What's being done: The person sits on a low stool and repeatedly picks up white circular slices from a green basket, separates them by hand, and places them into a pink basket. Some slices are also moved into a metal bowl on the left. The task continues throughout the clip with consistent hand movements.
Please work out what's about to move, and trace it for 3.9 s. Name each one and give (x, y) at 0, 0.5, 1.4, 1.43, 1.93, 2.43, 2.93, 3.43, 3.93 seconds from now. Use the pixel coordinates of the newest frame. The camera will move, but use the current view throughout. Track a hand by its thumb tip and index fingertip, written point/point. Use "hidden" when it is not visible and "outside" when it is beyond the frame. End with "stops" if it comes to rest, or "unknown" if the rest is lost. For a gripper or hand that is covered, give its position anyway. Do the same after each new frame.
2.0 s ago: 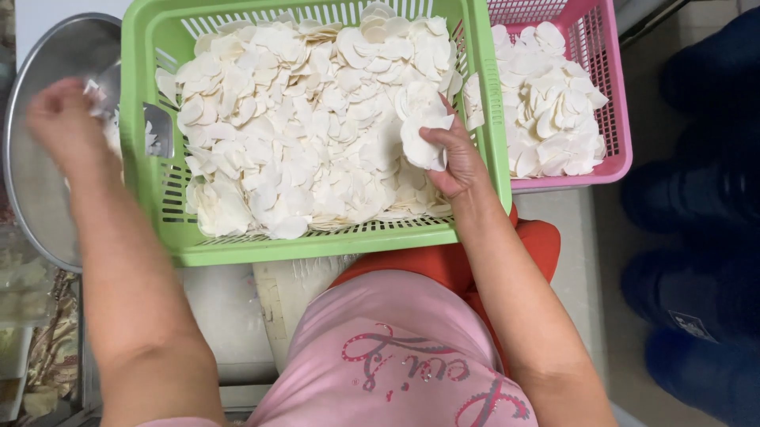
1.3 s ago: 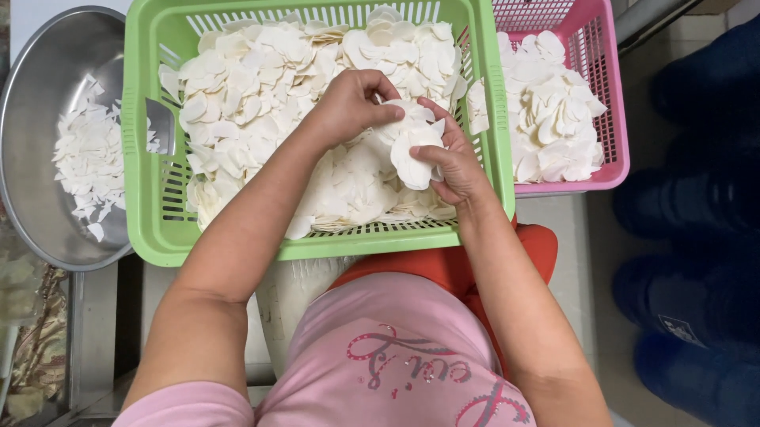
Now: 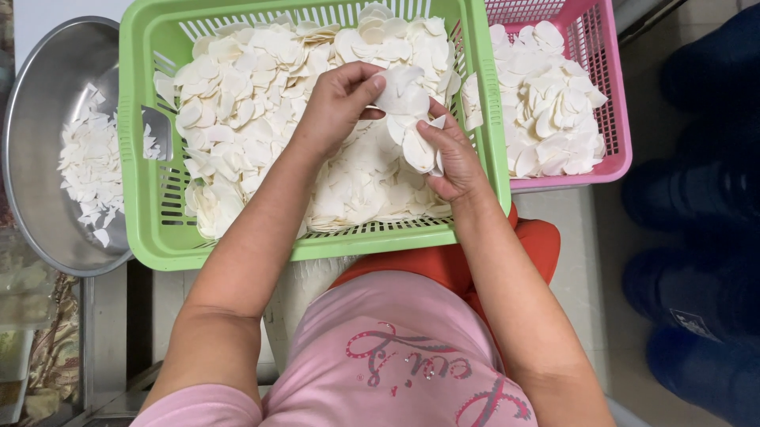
bunch of white slices: (414, 130) (419, 130) (407, 124) (407, 125) (416, 129) (556, 84) hidden hidden hidden
single white slice: (399, 89) (304, 81) hidden hidden hidden hidden hidden hidden hidden
left hand: (382, 80)/(389, 81) (289, 81)/(292, 81) (280, 88)/(271, 59) (309, 97)/(305, 72) (406, 124)/(401, 116) (244, 90)/(237, 89) (105, 107)/(97, 104) (89, 132)/(85, 124) (136, 110)/(127, 94)
right hand: (419, 124)/(423, 101) (422, 127)/(431, 103) (410, 140)/(418, 98) (410, 139)/(418, 98) (417, 134)/(425, 98) (543, 96)/(573, 58) (554, 116)/(558, 92) (607, 88)/(601, 79) (567, 99)/(574, 85)

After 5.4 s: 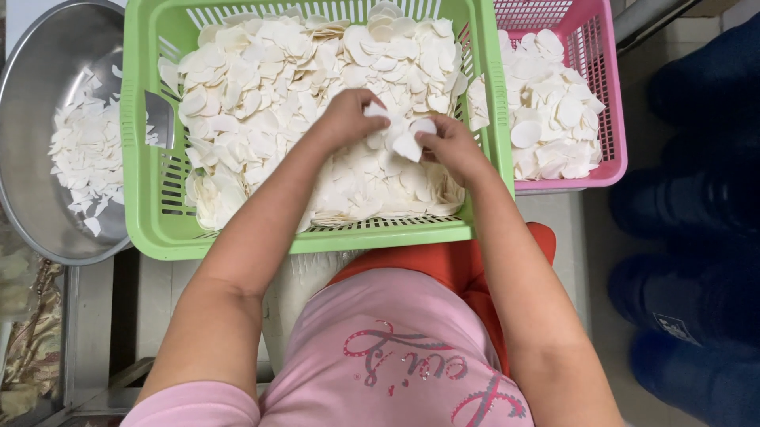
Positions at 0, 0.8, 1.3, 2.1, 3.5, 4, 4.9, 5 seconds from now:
bunch of white slices: (407, 134) (434, 119) (562, 99) hidden hidden hidden hidden hidden
bunch of white slices: hidden hidden hidden hidden hidden (316, 122) (431, 116) (440, 120)
left hand: (385, 126)/(384, 114) (445, 111)/(442, 90) (378, 168)/(376, 146) (366, 169)/(374, 146) (305, 159)/(304, 140) (304, 124)/(310, 106) (425, 126)/(431, 102) (445, 142)/(447, 108)
right hand: (417, 136)/(415, 125) (464, 86)/(436, 94) (561, 108)/(581, 83) (437, 109)/(440, 87) (422, 143)/(421, 124) (420, 132)/(418, 115) (460, 97)/(428, 107) (476, 96)/(445, 113)

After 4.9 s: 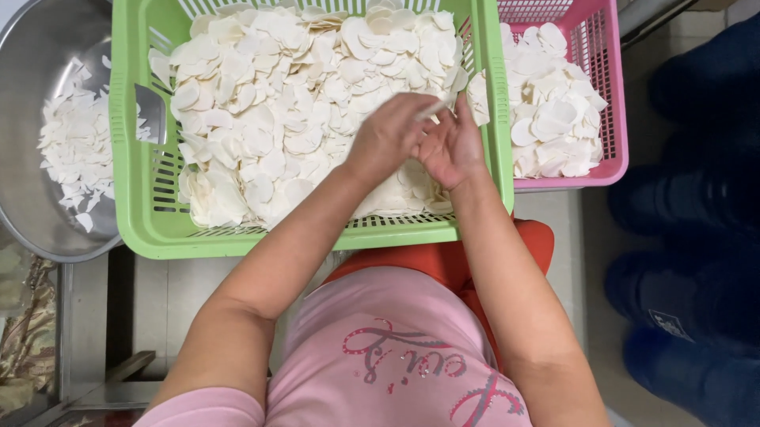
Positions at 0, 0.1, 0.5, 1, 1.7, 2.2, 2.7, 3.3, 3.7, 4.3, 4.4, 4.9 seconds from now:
bunch of white slices: (430, 113) (439, 117) (441, 105) (432, 112) (437, 112) (590, 82) hidden hidden hidden hidden hidden hidden
bunch of white slices: hidden hidden hidden hidden hidden hidden hidden hidden hidden (379, 126) (389, 115) (399, 111)
left hand: (423, 123)/(430, 99) (443, 140)/(446, 106) (405, 104)/(399, 79) (398, 98)/(392, 76) (417, 107)/(413, 106) (63, 79)/(65, 87) (45, 113)/(21, 94) (338, 185)/(351, 175) (324, 184)/(342, 184) (377, 127)/(381, 124) (385, 114)/(390, 108) (382, 85)/(395, 88)
right hand: (459, 93)/(427, 103) (476, 92)/(444, 108) (492, 88)/(447, 74) (485, 87)/(436, 74) (493, 89)/(439, 74) (663, 72)/(625, 45) (526, 111)/(568, 88) (380, 146)/(374, 125) (388, 154)/(381, 135) (421, 108)/(401, 111) (429, 95)/(405, 102) (414, 110)/(421, 90)

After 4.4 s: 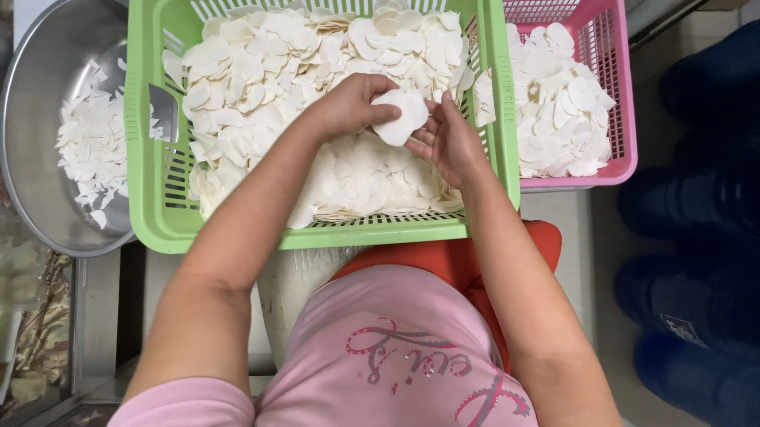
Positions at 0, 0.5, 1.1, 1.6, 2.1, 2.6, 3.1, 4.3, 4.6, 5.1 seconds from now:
bunch of white slices: (401, 115) (411, 111) (448, 110) (436, 117) (436, 122) (434, 122) (429, 127) (597, 102) (586, 111) hidden
small white slice fragment: hidden hidden hidden hidden (418, 101) (129, 47) hidden hidden hidden hidden
left hand: (398, 113)/(402, 108) (395, 85)/(407, 89) (423, 120)/(443, 107) (419, 97)/(421, 88) (431, 102)/(431, 94) (134, 68)/(115, 46) (362, 108)/(358, 94) (67, 94)/(61, 80) (280, 101)/(291, 91) (415, 193)/(430, 170)
right hand: (441, 96)/(417, 102) (426, 110)/(432, 91) (479, 90)/(433, 84) (481, 87)/(445, 68) (451, 103)/(435, 78) (464, 95)/(439, 78) (462, 98)/(436, 74) (603, 95)/(625, 71) (610, 92)/(640, 71) (607, 82)/(633, 57)

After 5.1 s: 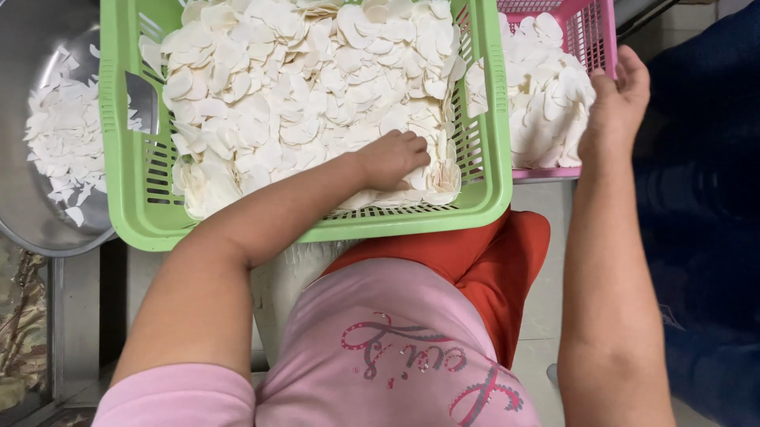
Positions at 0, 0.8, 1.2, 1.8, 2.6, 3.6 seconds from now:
bunch of white slices: hidden hidden (417, 129) (421, 100) (415, 113) (436, 107)
left hand: (406, 187)/(421, 164) (432, 173)/(436, 175) (415, 126)/(416, 116) (394, 82)/(409, 86) (405, 104)/(410, 97) (383, 92)/(394, 82)
right hand: (598, 75)/(623, 50) (506, 93)/(513, 75) (471, 97)/(469, 76) (427, 107)/(427, 92) (416, 119)/(422, 100) (437, 105)/(439, 88)

